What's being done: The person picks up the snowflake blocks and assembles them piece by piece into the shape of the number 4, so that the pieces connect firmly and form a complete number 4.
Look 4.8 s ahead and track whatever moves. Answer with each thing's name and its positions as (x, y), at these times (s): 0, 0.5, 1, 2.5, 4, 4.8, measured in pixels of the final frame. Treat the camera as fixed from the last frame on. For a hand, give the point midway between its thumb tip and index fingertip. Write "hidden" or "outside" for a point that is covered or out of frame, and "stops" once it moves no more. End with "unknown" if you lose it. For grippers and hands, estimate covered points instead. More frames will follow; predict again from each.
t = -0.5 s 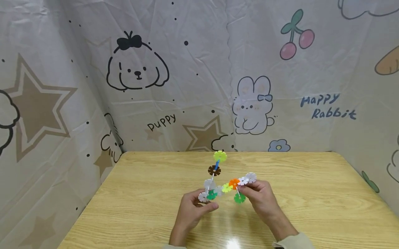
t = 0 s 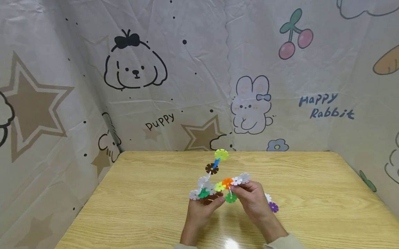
multicolored snowflake block assembly: (219, 186) (214, 191) (212, 191) (204, 191) (206, 194) (213, 194)
white snowflake block: (267, 199) (267, 199) (267, 199) (264, 198) (262, 195) (249, 180)
left hand: (221, 192) (220, 190) (217, 191) (208, 193) (208, 194) (215, 194)
right hand: (230, 185) (223, 189) (221, 189) (263, 193) (262, 194) (248, 181)

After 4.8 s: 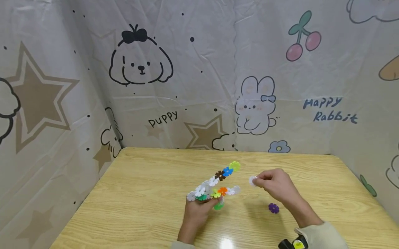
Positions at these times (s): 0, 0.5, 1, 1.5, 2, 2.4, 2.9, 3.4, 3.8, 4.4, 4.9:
white snowflake block: (254, 181) (241, 181) (229, 185) (226, 185) (225, 185) hidden hidden hidden hidden (222, 183) (219, 182)
right hand: (252, 181) (239, 179) (230, 180) (228, 182) (226, 184) (227, 184) (227, 185) (227, 186) (227, 186) (233, 186) (248, 192)

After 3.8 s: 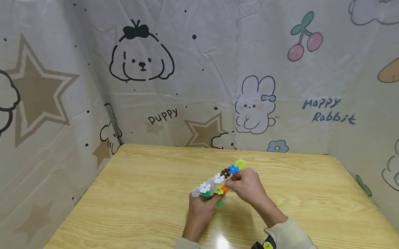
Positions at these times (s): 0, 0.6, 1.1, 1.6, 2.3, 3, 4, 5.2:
multicolored snowflake block assembly: (219, 190) (214, 189) (211, 188) (209, 188) (207, 188) (205, 190) (207, 191) (215, 195)
white snowflake block: hidden (222, 181) (219, 180) (217, 179) (215, 180) (213, 182) (215, 183) (224, 188)
purple snowflake block: (272, 207) (272, 207) (272, 207) (272, 207) (272, 209) (270, 204) (270, 204) (243, 186)
left hand: (221, 187) (216, 188) (212, 189) (211, 187) (209, 188) (206, 189) (208, 191) (216, 195)
right hand: (227, 184) (233, 184) (247, 190) (259, 193) (266, 199) (267, 204) (269, 204) (242, 186)

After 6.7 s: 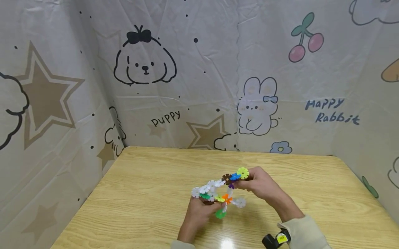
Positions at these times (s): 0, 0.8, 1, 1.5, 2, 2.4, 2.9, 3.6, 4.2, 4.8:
white snowflake block: (229, 192) (228, 192) (228, 192) (229, 193) (230, 196) (229, 196) (229, 194) (229, 187) (228, 185) (232, 184)
purple snowflake block: (232, 185) (231, 185) (231, 185) (232, 186) (232, 188) (232, 189) (232, 187) (230, 180) (229, 178) (233, 176)
right hand: (233, 183) (231, 185) (231, 185) (232, 187) (240, 190) (236, 191) (232, 189) (230, 191) (233, 193) (235, 192)

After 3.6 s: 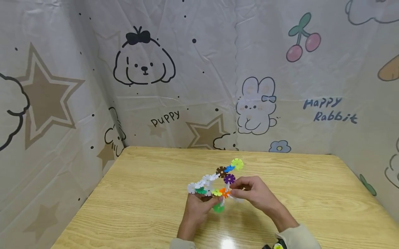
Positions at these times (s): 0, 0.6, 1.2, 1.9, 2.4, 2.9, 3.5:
multicolored snowflake block assembly: (217, 193) (217, 192) (221, 190) (227, 189) (229, 192) (232, 194) (231, 200)
white snowflake block: (228, 186) (227, 184) (231, 183) (236, 181) (238, 185) (240, 187) (239, 194)
purple snowflake block: (229, 179) (228, 177) (232, 175) (236, 173) (238, 177) (240, 179) (238, 187)
left hand: (219, 190) (220, 191) (223, 191) (212, 189) (213, 190) (217, 193) (215, 199)
right hand: (229, 190) (232, 191) (234, 191) (241, 189) (244, 192) (247, 196) (248, 203)

